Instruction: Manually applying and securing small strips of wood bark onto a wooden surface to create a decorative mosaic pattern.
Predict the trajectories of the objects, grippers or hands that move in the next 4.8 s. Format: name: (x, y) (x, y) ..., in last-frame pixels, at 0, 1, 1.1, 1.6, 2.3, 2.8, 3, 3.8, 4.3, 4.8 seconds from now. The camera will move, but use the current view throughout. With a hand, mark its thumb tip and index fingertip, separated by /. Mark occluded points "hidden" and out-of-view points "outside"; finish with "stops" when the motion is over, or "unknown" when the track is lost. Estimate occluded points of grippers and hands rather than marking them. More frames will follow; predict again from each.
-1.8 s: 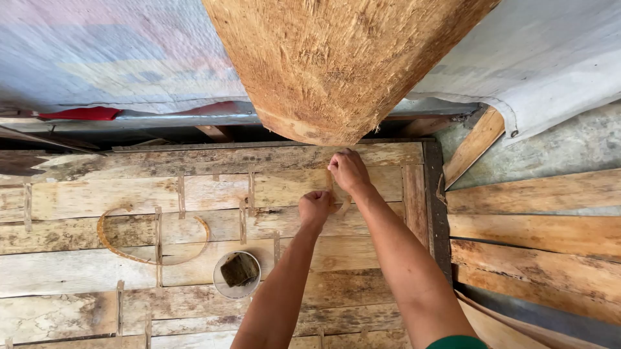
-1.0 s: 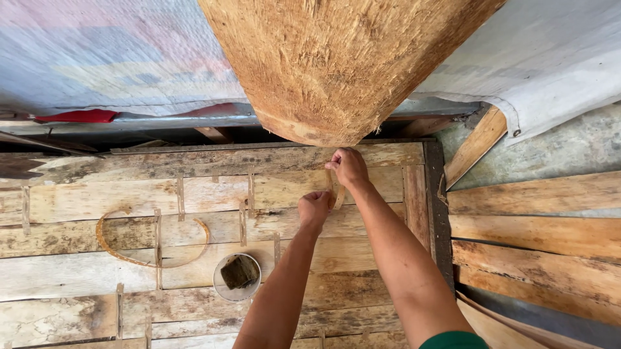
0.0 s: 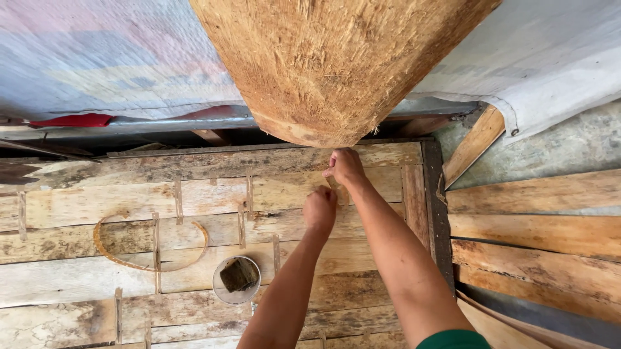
short brown paper tape strip: (332, 188) (331, 223) (329, 224) (331, 228) (332, 228) (333, 226) (331, 227) (354, 239) (310, 252) (264, 277)
left hand: (333, 192)/(331, 195) (324, 214)/(324, 217) (324, 216)/(325, 218) (326, 225)/(322, 225) (328, 227)/(323, 228) (328, 227)/(323, 229) (326, 227)/(323, 230) (356, 247)/(350, 232) (310, 246)/(313, 248) (260, 284)/(260, 283)
right hand: (324, 175)/(334, 168) (326, 165)/(333, 165) (330, 186)/(330, 185) (332, 215)/(335, 215) (328, 207)/(333, 207) (326, 203)/(334, 199) (324, 209)/(333, 201) (323, 208)/(335, 200) (323, 206)/(323, 202) (267, 267)/(272, 266)

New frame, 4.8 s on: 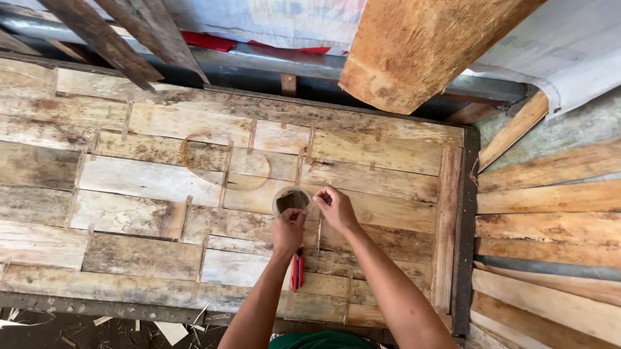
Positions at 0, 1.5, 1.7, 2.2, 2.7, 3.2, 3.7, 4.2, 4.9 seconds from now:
short brown paper tape strip: (309, 207) (374, 205) (375, 201) (374, 205) (374, 204) (377, 206) (391, 223) (373, 233) (377, 235)
left hand: (305, 211)/(303, 213) (370, 212)/(370, 213) (373, 207)/(375, 212) (372, 209)/(373, 214) (373, 211)/(373, 214) (378, 210)/(376, 215) (390, 229)/(388, 231) (366, 229)/(367, 233) (372, 232)/(373, 238)
right hand: (314, 198)/(317, 199) (398, 190)/(399, 190) (383, 191)/(386, 190) (375, 191)/(384, 191) (374, 190)/(384, 190) (373, 194)/(388, 190) (372, 194)/(387, 188) (387, 199)/(391, 201) (374, 222)/(384, 222)

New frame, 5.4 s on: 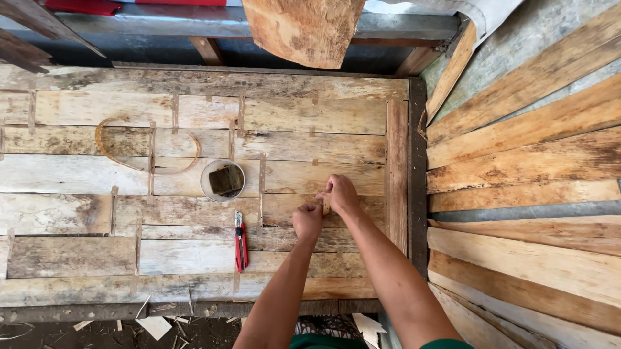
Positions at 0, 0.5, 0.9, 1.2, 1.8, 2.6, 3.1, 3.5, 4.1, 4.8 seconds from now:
short brown paper tape strip: (325, 204) (321, 216) (278, 212) (260, 202) (240, 172) (244, 206) (318, 236) (330, 240) stops
left hand: (320, 206)/(317, 210) (326, 224)/(325, 221) (288, 216)/(275, 207) (264, 208)/(258, 201) (231, 180)/(221, 174) (238, 210)/(242, 210) (312, 243)/(314, 244) (327, 250)/(327, 253) stops
right hand: (315, 196)/(331, 189) (316, 192)/(331, 190) (301, 193)/(307, 195) (263, 199)/(267, 199) (231, 177)/(255, 166) (271, 167)/(275, 172) (333, 227)/(338, 222) (333, 230)/(335, 230) (328, 227)/(333, 226) (326, 231)/(335, 220)

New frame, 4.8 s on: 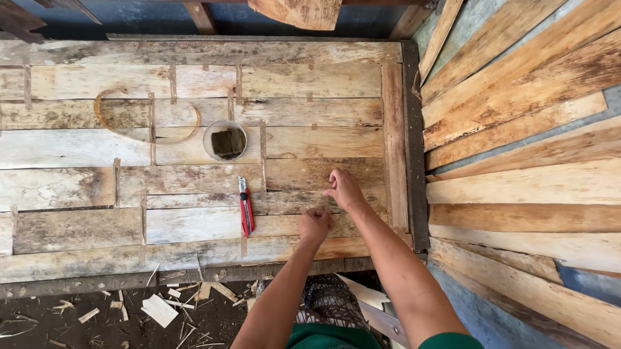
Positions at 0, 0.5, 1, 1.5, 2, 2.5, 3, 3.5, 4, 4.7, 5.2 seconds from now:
short brown paper tape strip: (326, 203) (327, 210) (298, 204) (294, 219) (271, 217) (205, 215) (191, 217) (191, 217) (201, 219) (182, 219) (205, 211)
red utility knife: (245, 207) (245, 207) (245, 207) (245, 207) (245, 207) (245, 207) (245, 207) (245, 207) (245, 207) (250, 207) (325, 190)
left hand: (327, 212)/(327, 219) (331, 216)/(331, 217) (300, 211)/(297, 209) (293, 225)/(292, 226) (273, 221)/(272, 222) (204, 223)/(208, 226) (192, 221)/(196, 230) (192, 219)/(196, 227) (214, 226)/(208, 229) (183, 222)/(179, 219) (205, 212)/(210, 211)
right hand: (323, 194)/(331, 183) (321, 191)/(334, 185) (322, 193)/(333, 180) (320, 183)/(332, 177) (319, 188)/(332, 176) (267, 189)/(271, 187) (191, 210)/(205, 207) (188, 211)/(204, 206) (189, 211)/(208, 205) (229, 201)/(248, 198) (309, 197)/(323, 194)

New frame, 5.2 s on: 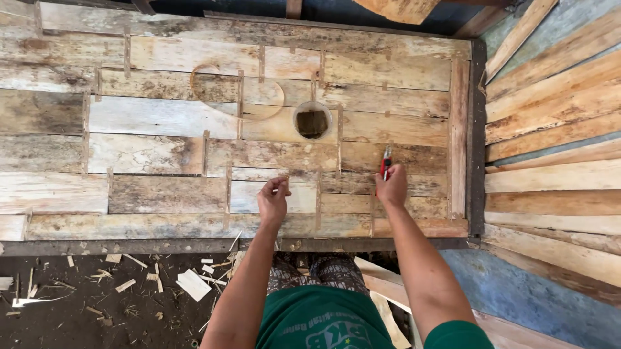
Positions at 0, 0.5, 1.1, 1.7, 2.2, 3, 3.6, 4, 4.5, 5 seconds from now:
short brown paper tape strip: (283, 180) (324, 152) (313, 127) (314, 112) (317, 115) (303, 112) (339, 188) (347, 198) stops
left hand: (284, 181)/(287, 180) (320, 153)/(319, 150) (310, 129)/(305, 129) (304, 115)/(307, 116) (303, 115)/(303, 108) (293, 122)/(292, 118) (336, 194)/(332, 197) (342, 207)/(339, 210) (345, 207)/(345, 213) (347, 208)/(348, 210)
right hand: (376, 174)/(391, 171) (326, 155)/(329, 147) (317, 122)/(320, 124) (317, 111)/(324, 107) (312, 115)/(327, 110) (324, 105)/(331, 108) (356, 176)/(356, 172) (351, 190)/(353, 187) stops

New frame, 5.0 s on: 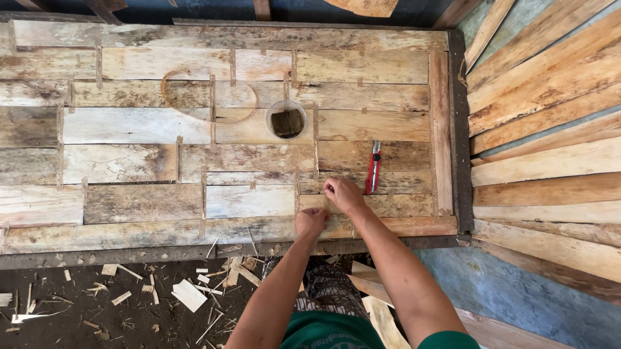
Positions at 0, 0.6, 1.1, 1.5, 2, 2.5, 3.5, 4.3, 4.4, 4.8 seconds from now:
short brown paper tape strip: (327, 204) (327, 204) (325, 203) (325, 215) (323, 208) (325, 215) (327, 217) (321, 214) hidden hidden
left hand: (325, 211)/(327, 214) (325, 212)/(327, 216) (330, 211)/(328, 213) (335, 221)/(333, 222) (323, 214)/(323, 218) (326, 218)/(323, 218) (330, 221)/(316, 221) (322, 221)/(314, 214) (311, 215)/(301, 209) (307, 220)/(297, 207)
right hand: (325, 191)/(327, 190) (323, 195)/(332, 189) (321, 195)/(332, 188) (322, 193)/(335, 186) (328, 199)/(329, 195) (328, 212)/(330, 210) (326, 212)/(335, 205) stops

